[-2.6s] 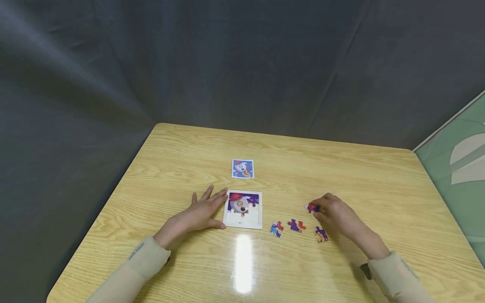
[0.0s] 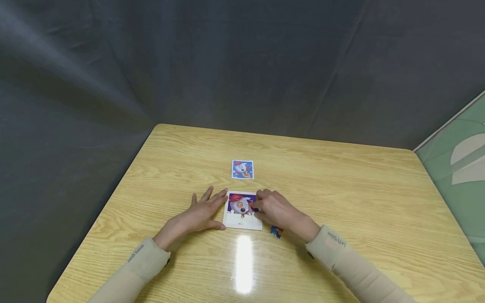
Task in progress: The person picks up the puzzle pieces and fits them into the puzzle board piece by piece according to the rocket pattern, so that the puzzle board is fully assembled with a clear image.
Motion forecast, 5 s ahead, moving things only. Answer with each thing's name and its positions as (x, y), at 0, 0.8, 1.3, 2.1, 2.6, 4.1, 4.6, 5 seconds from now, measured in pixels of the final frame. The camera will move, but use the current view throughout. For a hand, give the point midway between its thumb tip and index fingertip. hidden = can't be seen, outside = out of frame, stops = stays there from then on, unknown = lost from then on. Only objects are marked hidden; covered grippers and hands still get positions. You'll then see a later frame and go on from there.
blue and red puzzle piece: (277, 231) (277, 231) (277, 231) (275, 229) (271, 229) (242, 222) (233, 216) (232, 217)
right hand: (258, 212) (261, 212) (259, 210) (283, 231) (278, 231) (247, 220) (238, 216) (236, 217)

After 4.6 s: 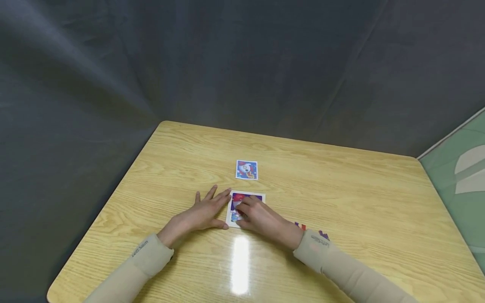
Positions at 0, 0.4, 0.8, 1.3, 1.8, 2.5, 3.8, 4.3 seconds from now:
purple puzzle piece with red-orange edge: (300, 226) (300, 226) (300, 226) (300, 226) (300, 226) (294, 227) (270, 221) (260, 218)
right hand: (242, 216) (240, 217) (240, 219) (260, 209) (304, 222) (302, 229) (276, 222) (265, 218)

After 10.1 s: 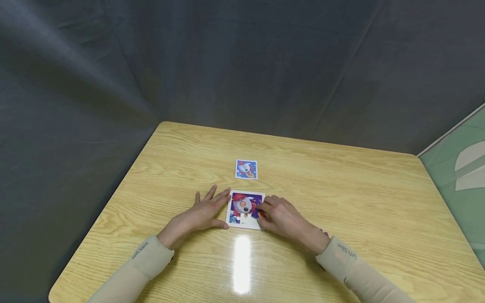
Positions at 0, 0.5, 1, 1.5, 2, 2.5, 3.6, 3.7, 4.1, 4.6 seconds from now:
purple puzzle piece with red-orange edge: (258, 214) (258, 214) (252, 218) (250, 218) (247, 219) stops
right hand: (263, 214) (263, 214) (257, 219) (254, 220) (251, 220) (248, 220) (330, 238) (328, 237) (321, 236) (320, 239)

